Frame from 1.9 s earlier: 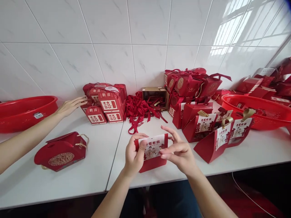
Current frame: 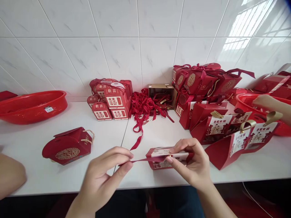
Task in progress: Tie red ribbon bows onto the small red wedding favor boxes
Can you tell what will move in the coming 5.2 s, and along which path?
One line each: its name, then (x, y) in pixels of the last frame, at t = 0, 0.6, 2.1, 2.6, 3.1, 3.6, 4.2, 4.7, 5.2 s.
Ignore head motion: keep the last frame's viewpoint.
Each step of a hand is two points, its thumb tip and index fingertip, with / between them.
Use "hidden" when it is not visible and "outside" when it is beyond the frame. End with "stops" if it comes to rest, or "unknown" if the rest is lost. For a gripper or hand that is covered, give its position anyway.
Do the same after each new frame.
red gift bag with white label: (166, 159) (169, 164) (165, 156) (164, 154) stops
short red ribbon handle: (143, 160) (160, 183) (154, 181) (151, 174) (150, 173) (151, 171) (151, 172) (154, 175) (153, 177)
left hand: (131, 162)/(132, 168) (156, 157)/(167, 160) (158, 173)/(169, 181) (148, 167)/(157, 166) (146, 167)/(158, 165) (153, 164)/(157, 166) (152, 162)/(159, 162) (151, 167)/(160, 168) (149, 169)/(162, 168)
right hand: (168, 158)/(180, 151) (177, 186)/(187, 194) (171, 170)/(176, 181) (169, 170)/(171, 184) (170, 170)/(171, 185) (170, 167)/(171, 181) (169, 164)/(173, 179) (170, 164)/(171, 177) (170, 165)/(171, 178)

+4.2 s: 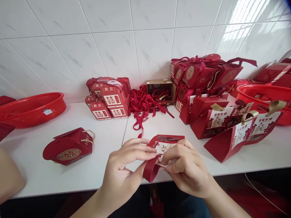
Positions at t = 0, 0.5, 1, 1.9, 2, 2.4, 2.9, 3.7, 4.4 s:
red gift bag with white label: (165, 150) (164, 149) (165, 149) (160, 166) (160, 166) (162, 165) (176, 143) (287, 57) (240, 94)
short red ribbon handle: (151, 170) (154, 172) (153, 175) (156, 168) (156, 163) (156, 154) (155, 121) hidden hidden
left hand: (151, 159)/(159, 159) (151, 165)/(159, 165) (149, 167)/(161, 165) (152, 165)/(161, 160) (153, 161)/(161, 156) (153, 155)/(159, 150) (163, 121)/(164, 115) (210, 110)/(211, 100) (208, 119)/(198, 100)
right hand: (169, 161)/(173, 176) (170, 160)/(171, 173) (169, 161)/(171, 174) (162, 161)/(171, 162) (161, 160)/(172, 161) (162, 157)/(171, 157) (185, 161)/(198, 127) outside unknown

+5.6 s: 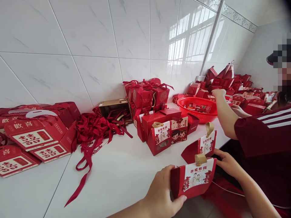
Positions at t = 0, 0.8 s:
red gift bag with gold loop: (194, 178) (139, 168)
left hand: (182, 199)/(178, 167) (134, 184)/(133, 167)

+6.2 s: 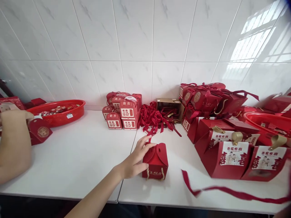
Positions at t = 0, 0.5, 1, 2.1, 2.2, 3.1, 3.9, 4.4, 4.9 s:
red box with gold rope handles: (155, 161) (159, 164) (159, 164) (158, 165) (158, 165) (162, 163) (162, 162) (158, 167) (158, 167)
long red satin ribbon: (170, 159) (204, 178) (193, 185) (170, 174) (170, 174) (172, 161) (161, 153) (155, 154) (155, 152)
left hand: (146, 165)/(157, 146) (159, 153)/(163, 151) (162, 152)/(165, 153) (146, 145)/(144, 142) (146, 146)/(144, 143) (130, 144)/(129, 142) (144, 167)/(144, 178) (130, 146)/(134, 139) (118, 145)/(120, 143)

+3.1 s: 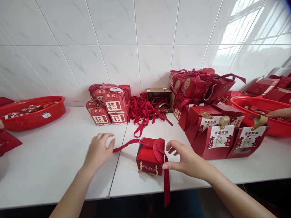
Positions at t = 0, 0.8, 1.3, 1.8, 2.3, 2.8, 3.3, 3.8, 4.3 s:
red box with gold rope handles: (151, 156) (150, 155) (144, 162) stops
long red satin ribbon: (161, 153) (151, 145) (144, 147) (144, 145) (142, 147) (146, 120) (141, 129) (145, 150) (145, 146)
left hand: (116, 140)/(116, 138) (132, 163)/(133, 173) (114, 143)/(120, 135) (101, 144)/(104, 141) (124, 113)/(126, 111) (148, 120)/(128, 117) (137, 121)/(137, 117) (102, 156)/(103, 156) (133, 147)/(130, 161)
right hand: (162, 164)/(167, 154) (167, 146)/(165, 154) (171, 141)/(165, 142) (176, 138)/(172, 137) (160, 106)/(156, 107) (142, 122)/(136, 121) (149, 127)/(138, 129) (183, 148)/(179, 147) (155, 144)/(155, 141)

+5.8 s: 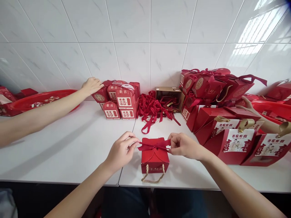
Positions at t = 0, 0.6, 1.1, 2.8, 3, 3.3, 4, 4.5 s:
red box with gold rope handles: (155, 156) (163, 153) (218, 95) (222, 100) stops
long red satin ribbon: (154, 146) (158, 141) (217, 81) (240, 81) stops
double-happiness box with red cord: (126, 99) (126, 99) (126, 99) (144, 115) (146, 145) (147, 146) (154, 151) (154, 151)
long red satin ribbon: hidden hidden hidden hidden (194, 150) (188, 137) (188, 133) (184, 153)
left hand: (137, 142)/(141, 145) (148, 148)/(149, 135) (139, 144)/(138, 134) (144, 125)/(134, 98) (141, 161)/(137, 125) (148, 148)/(148, 138) (179, 133)/(171, 141) (178, 140)/(176, 142)
right hand: (172, 152)/(177, 153) (169, 167)/(158, 131) (229, 95)/(219, 79) unknown

